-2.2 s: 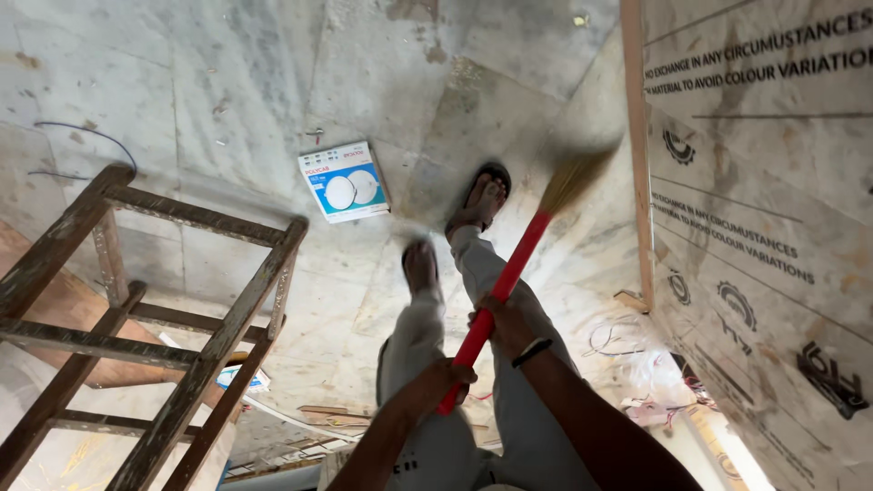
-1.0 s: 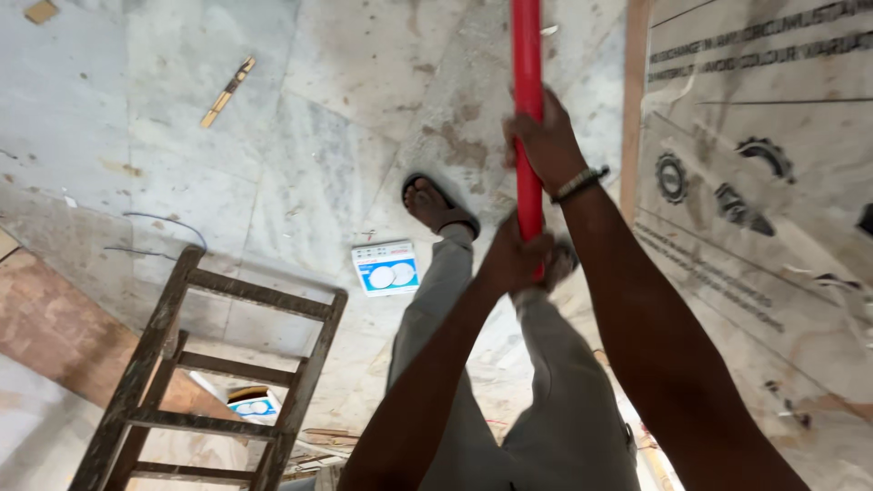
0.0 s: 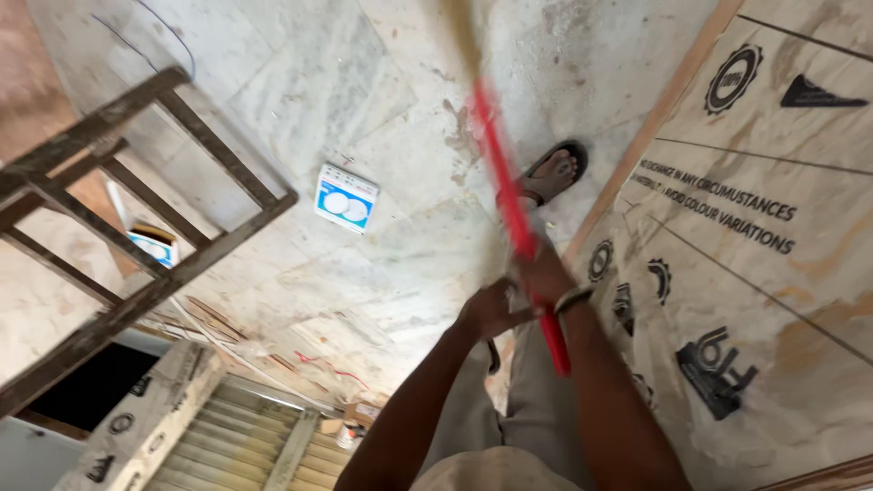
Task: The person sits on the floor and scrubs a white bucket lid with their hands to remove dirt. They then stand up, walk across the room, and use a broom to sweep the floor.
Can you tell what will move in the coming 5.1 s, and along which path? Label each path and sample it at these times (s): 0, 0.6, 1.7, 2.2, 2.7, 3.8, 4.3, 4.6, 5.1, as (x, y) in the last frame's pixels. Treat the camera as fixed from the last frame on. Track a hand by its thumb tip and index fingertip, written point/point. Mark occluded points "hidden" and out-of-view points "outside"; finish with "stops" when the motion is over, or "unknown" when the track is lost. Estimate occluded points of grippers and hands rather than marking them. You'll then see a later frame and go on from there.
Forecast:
grass broom with red handle: (496, 157) (534, 187) (395, 231) (379, 196) (340, 249) outside outside outside outside
left hand: (535, 315)/(510, 292) (456, 283)/(453, 286) (412, 331)/(419, 329) (360, 376)/(367, 378) (373, 333)/(378, 333) (266, 229)/(275, 233) (189, 199)/(203, 205) (153, 173)/(168, 190) (212, 74)/(220, 97)
right hand: (510, 262)/(518, 251) (566, 224)/(562, 231) (440, 283)/(438, 263) (400, 227)/(406, 228) (384, 268)/(397, 274) (316, 76)/(329, 82) (108, 67)/(135, 76) outside outside

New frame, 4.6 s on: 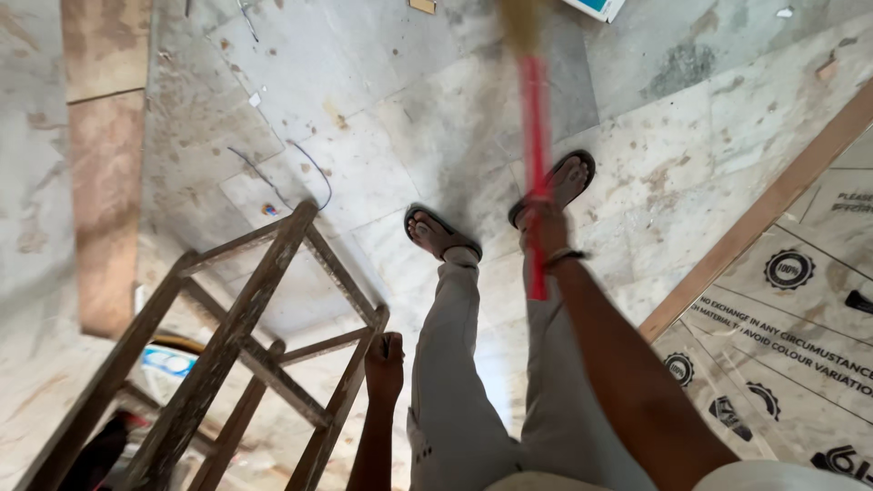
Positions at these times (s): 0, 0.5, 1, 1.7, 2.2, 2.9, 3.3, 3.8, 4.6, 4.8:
grass broom with red handle: (535, 123) (867, 90) (825, 116) (781, 142) (811, 165) (860, 181) outside (845, 203) outside outside
left hand: (399, 335)/(402, 347) (546, 288)/(539, 300) (561, 239)/(547, 245) (569, 103)/(556, 113) (630, 117)/(619, 127) (715, 216)/(708, 218) (701, 177)/(690, 178) (738, 186)/(720, 191) (694, 57)/(685, 64) (723, 86)/(713, 96)
right hand: (532, 208)/(524, 206) (829, 169)/(812, 178) (783, 184)/(758, 187) (737, 128)/(728, 134) (769, 156)/(740, 152) (843, 201)/(809, 198) outside (811, 211)/(808, 223) outside outside

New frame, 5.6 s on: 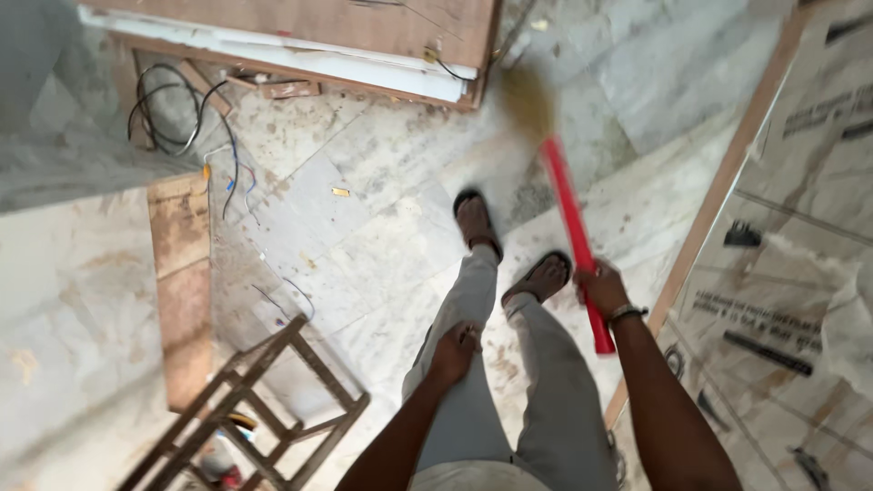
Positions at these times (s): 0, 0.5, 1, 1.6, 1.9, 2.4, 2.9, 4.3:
grass broom with red handle: (565, 191) (554, 191) (548, 189) (454, 212) (226, 198) outside outside outside
left hand: (469, 333)/(475, 331) (448, 370)/(455, 368) (436, 365)/(444, 363) (268, 351)/(282, 334) (96, 341)/(88, 313) outside outside outside
right hand: (576, 273)/(576, 275) (577, 250)/(575, 244) (574, 294)/(574, 280) (464, 261)/(464, 269) (256, 240)/(277, 249) outside outside outside

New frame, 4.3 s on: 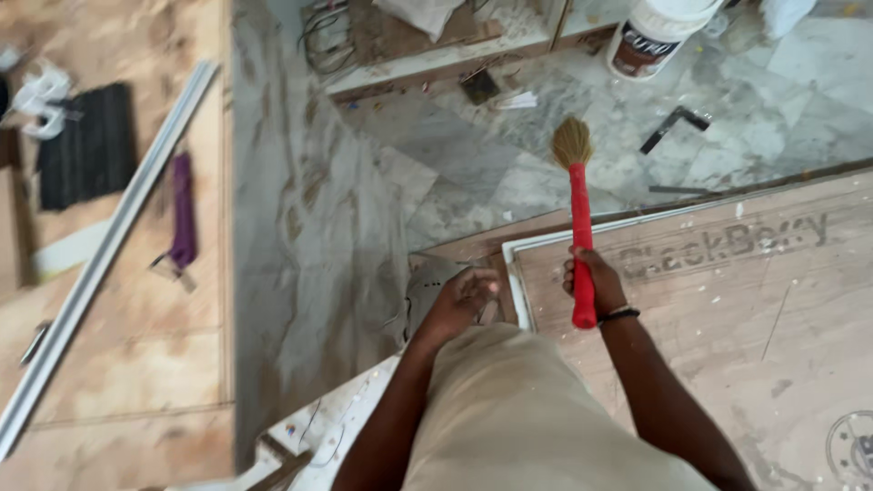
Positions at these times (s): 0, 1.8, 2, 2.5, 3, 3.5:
grass broom with red handle: (580, 211) outside outside outside outside outside
black metal try square: (674, 123) (674, 123) (674, 123) (672, 118) (680, 96) outside
left hand: (491, 288)/(494, 277) outside outside stops
right hand: (580, 253)/(573, 252) (649, 143)/(653, 154) (642, 147)/(653, 155) (636, 147)/(646, 159) (649, 125)/(655, 131) (726, 35)/(727, 36)

